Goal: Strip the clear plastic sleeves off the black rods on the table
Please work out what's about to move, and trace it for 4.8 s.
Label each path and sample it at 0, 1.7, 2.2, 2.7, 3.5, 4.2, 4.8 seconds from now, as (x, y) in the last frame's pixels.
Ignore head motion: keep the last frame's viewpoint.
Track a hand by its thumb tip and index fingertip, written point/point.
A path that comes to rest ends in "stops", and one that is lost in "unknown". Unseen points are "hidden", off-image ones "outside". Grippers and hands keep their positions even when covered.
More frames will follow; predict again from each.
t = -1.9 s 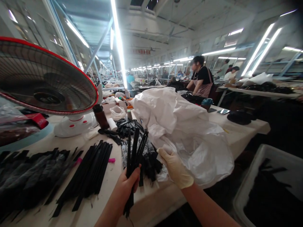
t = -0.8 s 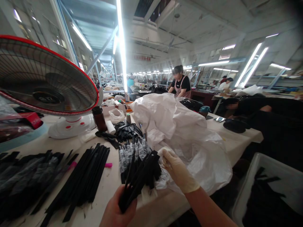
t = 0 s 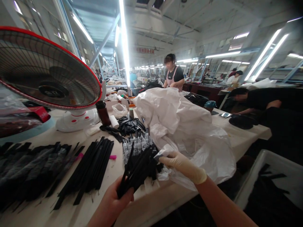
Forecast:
bunch of black strips: (137, 172) (114, 174) (129, 170) (140, 166) (140, 171) (139, 169) (140, 166)
clear plastic sleeve: hidden (151, 133) (153, 149) (149, 159) (162, 143) (164, 143) (151, 161)
left hand: (136, 187)/(134, 189) (125, 176)/(124, 177) (137, 176)/(137, 175) (150, 163)/(148, 167) (147, 181)/(145, 186) (143, 183)/(140, 184) (142, 178)/(140, 179)
right hand: (156, 159)/(160, 166) (149, 128)/(149, 133) (155, 141)/(151, 146) (154, 150)/(145, 147) (161, 140)/(163, 148) (159, 142)/(163, 151) (146, 166)/(148, 168)

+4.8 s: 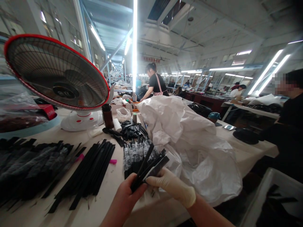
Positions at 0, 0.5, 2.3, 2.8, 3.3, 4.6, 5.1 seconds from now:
bunch of black strips: (143, 173) (128, 181) (124, 159) (124, 162) (135, 184) (124, 178) (126, 172)
clear plastic sleeve: (155, 169) (153, 166) (128, 155) (126, 156) (123, 157) (123, 157) hidden
clear plastic sleeve: hidden hidden hidden (184, 153) (166, 157) (139, 170) hidden
left hand: (145, 187)/(141, 187) (140, 185)/(137, 189) (130, 155)/(129, 158) (135, 172)/(133, 168) (137, 198)/(136, 188) (132, 181)/(129, 189) unknown
right hand: (149, 174)/(151, 176) (153, 159)/(143, 162) (196, 155)/(193, 154) (182, 149)/(182, 153) (165, 156)/(164, 161) (162, 158)/(152, 165) (184, 143)/(184, 148)

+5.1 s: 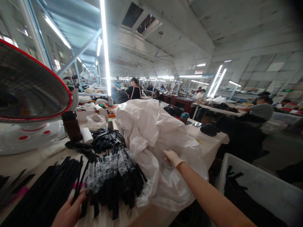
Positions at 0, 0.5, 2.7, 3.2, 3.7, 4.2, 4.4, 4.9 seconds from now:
bunch of black strips: (89, 202) (92, 193) (103, 213) (109, 213) (83, 200) (104, 211) (112, 190) (123, 217)
clear plastic sleeve: (165, 155) (157, 156) (124, 198) (129, 212) (90, 181) hidden hidden hidden
clear plastic sleeve: hidden hidden hidden hidden (131, 180) (126, 196) (136, 186) (139, 172)
right hand: (162, 148)/(162, 152) (155, 151)/(155, 156) unknown

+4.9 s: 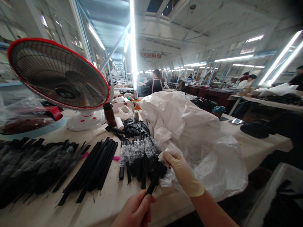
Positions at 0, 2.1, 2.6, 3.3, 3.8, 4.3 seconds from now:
clear plastic sleeve: hidden hidden (150, 167) (185, 170) (199, 162) hidden
left hand: (153, 191)/(156, 202) (128, 165)/(127, 160) (153, 162)/(154, 169) (112, 162)/(110, 160) (111, 161)/(108, 159) (114, 161)/(113, 165)

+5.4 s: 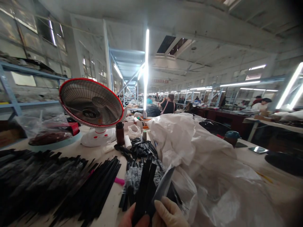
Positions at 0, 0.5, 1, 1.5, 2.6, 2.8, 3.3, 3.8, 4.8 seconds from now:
bunch of black strips: hidden (140, 213) (142, 205) (139, 176) (143, 216) (147, 212) (148, 207) (145, 208) (146, 203)
clear plastic sleeve: (163, 185) (163, 193) (154, 208) hidden hidden hidden hidden hidden hidden
clear plastic sleeve: hidden hidden hidden (210, 186) (181, 187) (182, 188) (167, 207) (163, 208) (158, 204)
right hand: (157, 201)/(153, 209) (165, 190)/(160, 209) (158, 197)/(147, 206) (206, 183)/(206, 186) (180, 188)/(182, 198) (179, 189)/(179, 199) outside (172, 196)/(165, 200) unknown

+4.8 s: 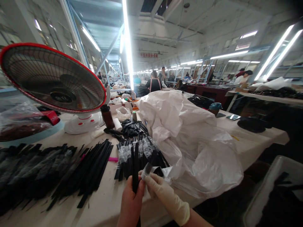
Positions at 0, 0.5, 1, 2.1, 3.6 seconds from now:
bunch of black strips: (135, 173) (135, 179) hidden (133, 189) (133, 191)
clear plastic sleeve: hidden hidden (156, 163) (165, 157) (163, 163)

